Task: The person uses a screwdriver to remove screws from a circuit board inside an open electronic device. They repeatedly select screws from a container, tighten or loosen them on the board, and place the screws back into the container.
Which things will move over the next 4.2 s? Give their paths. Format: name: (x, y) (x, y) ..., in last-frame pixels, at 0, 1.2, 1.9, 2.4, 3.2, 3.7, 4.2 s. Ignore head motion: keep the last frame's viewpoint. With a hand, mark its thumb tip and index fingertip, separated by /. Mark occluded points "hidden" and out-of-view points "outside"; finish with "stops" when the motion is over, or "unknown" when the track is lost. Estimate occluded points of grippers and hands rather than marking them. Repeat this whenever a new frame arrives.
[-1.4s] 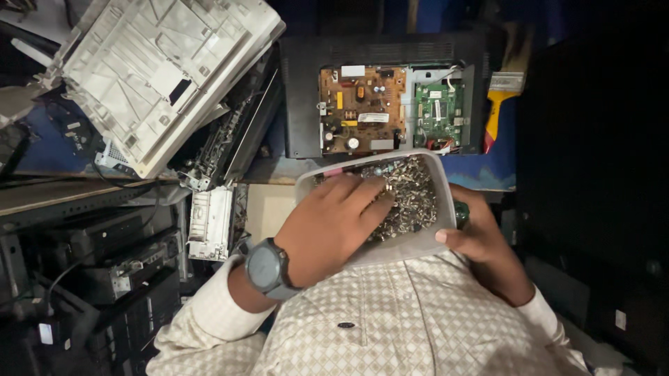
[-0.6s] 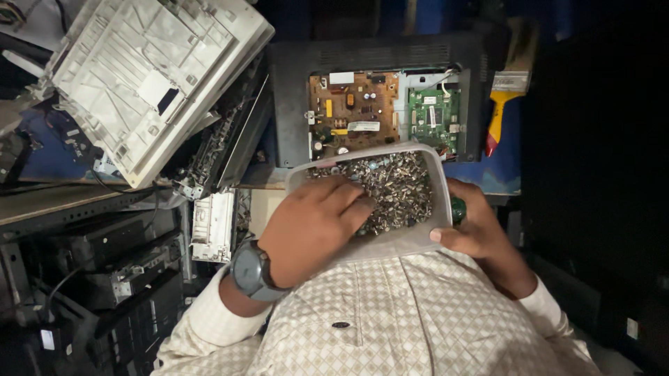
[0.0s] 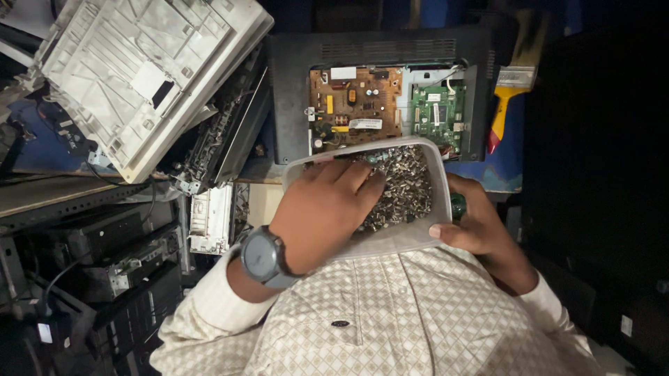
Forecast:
clear plastic container of screws: (385, 196) (386, 197) (378, 197) (381, 200) (381, 200) (375, 199) (365, 197)
left hand: (359, 208)/(378, 183) (377, 205)/(398, 173) (362, 221)/(376, 194) (386, 192)/(412, 165) (372, 199)/(388, 177) (392, 186)/(396, 171) (405, 176)/(406, 159)
right hand: (440, 232)/(436, 176) (436, 235)/(422, 182) (437, 232)/(425, 175) (439, 235)/(438, 176) (438, 235)/(431, 176) (435, 234)/(417, 179) (440, 232)/(415, 180)

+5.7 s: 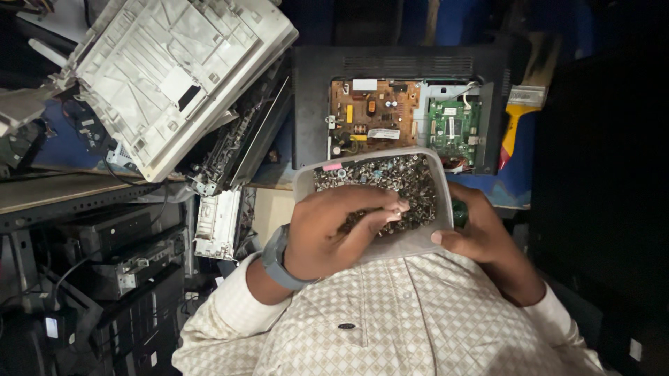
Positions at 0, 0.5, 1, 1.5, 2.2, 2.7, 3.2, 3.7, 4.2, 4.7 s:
clear plastic container of screws: (376, 201) (376, 196) (323, 154) (149, 66) (143, 67) stops
green-handled screwdriver: (460, 212) (460, 207) (432, 159) (228, 32) (233, 15) (455, 108) (455, 183) (450, 181) (446, 176) (442, 177)
small metal screw: (400, 207) (380, 212) hidden hidden hidden hidden (354, 150) (352, 154) (350, 152) (347, 151)
left hand: (388, 216)/(391, 199) (367, 213)/(376, 196) (245, 192)/(239, 187) (110, 120)/(103, 118) (115, 122)/(112, 118) (217, 129)/(219, 123) (344, 155)/(352, 140) (341, 157)/(349, 148) (340, 157)/(348, 148) (340, 150)/(348, 144)
right hand: (442, 240)/(423, 189) (442, 234)/(427, 188) (402, 184)/(391, 145) (201, 51)/(212, 56) (195, 15)/(205, 25) (536, 91)/(470, 95) (484, 195)/(483, 178) (478, 191)/(473, 177) (473, 182)/(465, 172) (467, 184)/(463, 168)

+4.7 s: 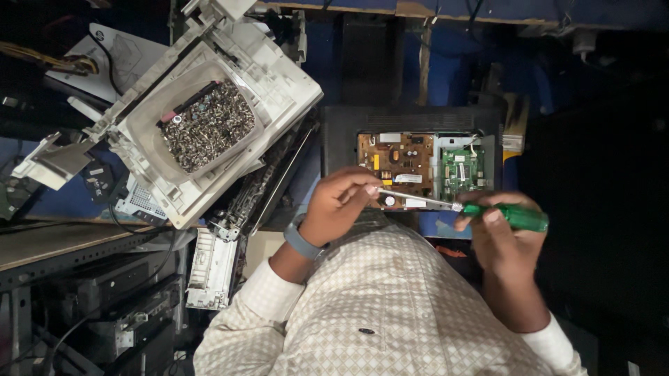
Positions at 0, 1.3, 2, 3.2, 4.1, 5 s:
green-handled screwdriver: (467, 209) (461, 201) (459, 183) (384, 94) (381, 105) (369, 104)
small metal screw: (379, 189) (375, 186) (372, 182) (362, 131) hidden hidden
left hand: (372, 189)/(380, 183) (368, 188)/(375, 182) (363, 185)/(370, 175) (359, 129)/(362, 125) (369, 127)/(369, 120) (369, 119)/(371, 108)
right hand: (490, 214)/(485, 200) (486, 203)/(480, 192) (452, 178)/(452, 169) (361, 104)/(378, 94) (350, 116)/(385, 100) (373, 117)/(363, 73)

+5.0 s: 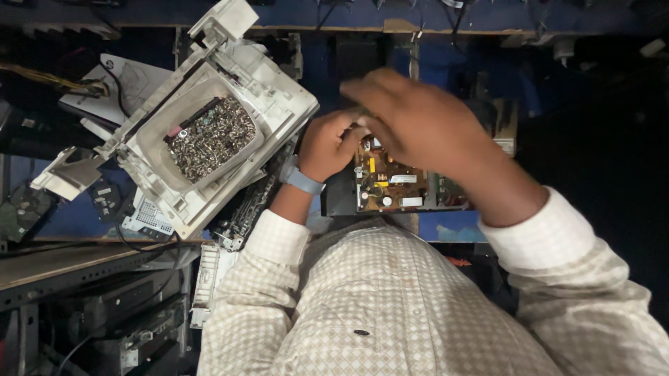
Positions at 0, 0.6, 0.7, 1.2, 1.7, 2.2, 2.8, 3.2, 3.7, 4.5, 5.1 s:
left hand: (367, 130)/(368, 120) (366, 126)/(374, 114) (364, 126)/(369, 115) (366, 125)/(365, 114) (365, 125)/(365, 116) (370, 118)/(363, 117) (376, 117)/(371, 104) (366, 125)/(368, 122) (368, 124)/(377, 116) (367, 124)/(369, 108) (369, 128)/(368, 127)
right hand: (370, 127)/(359, 87) (361, 117)/(387, 98) (360, 117)/(384, 98) (357, 114)/(381, 100) (351, 102)/(385, 94) (354, 109)/(374, 98) (364, 101)/(392, 92) (379, 115)/(377, 109) (386, 131)/(388, 113) (358, 79)/(374, 102) (366, 108)/(371, 92)

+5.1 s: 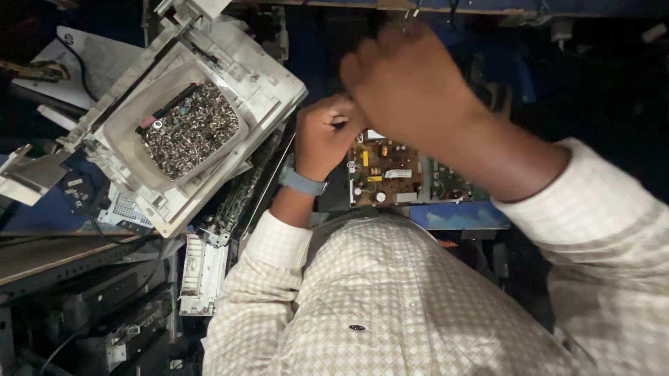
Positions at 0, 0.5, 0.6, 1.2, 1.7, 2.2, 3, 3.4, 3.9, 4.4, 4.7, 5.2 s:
green-handled screwdriver: hidden hidden (353, 118) (352, 102) (306, 130) (245, 183) (311, 203) (435, 225) (431, 225) (436, 213) (435, 204) (478, 226)
left hand: (360, 117)/(358, 116) (367, 120)/(360, 111) (369, 119)/(356, 108) (362, 123)/(345, 106) (330, 138)/(311, 122) (265, 185)/(231, 175) (309, 213)/(304, 191) (418, 231)/(436, 217) (415, 236)/(430, 216) (413, 226)/(431, 203) (420, 218)/(437, 192) (459, 221)/(466, 210)
right hand: (358, 97)/(363, 80) (373, 132)/(359, 116) (365, 136)/(360, 104) (344, 122)/(347, 76) (359, 144)/(350, 106) (316, 164)/(312, 153) (416, 139)/(417, 131) (449, 233)/(446, 218) (538, 174)/(540, 169) outside outside (461, 188)/(458, 184)

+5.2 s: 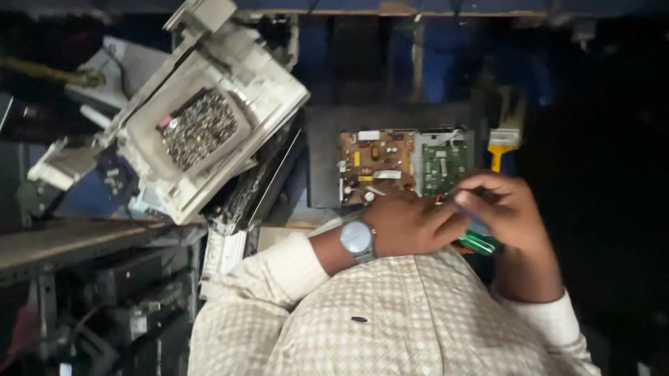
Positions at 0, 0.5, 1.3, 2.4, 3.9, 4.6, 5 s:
green-handled screwdriver: (468, 239) (467, 244) (452, 223) (442, 210) (393, 134) (359, 96) (359, 96)
small metal screw: hidden hidden hidden (378, 185) (356, 155) (357, 126) (356, 127)
left hand: (449, 231)/(457, 221) (455, 230)/(457, 217) (427, 214)/(424, 202) (367, 190)/(374, 182) (350, 164)/(350, 152) (352, 126)/(356, 119) (352, 127)/(358, 120)
right hand: (461, 196)/(457, 192) (477, 222)/(473, 214) (458, 245)/(451, 215) (451, 229)/(444, 204) (393, 151)/(395, 107) (354, 111)/(345, 66) (352, 111)/(345, 68)

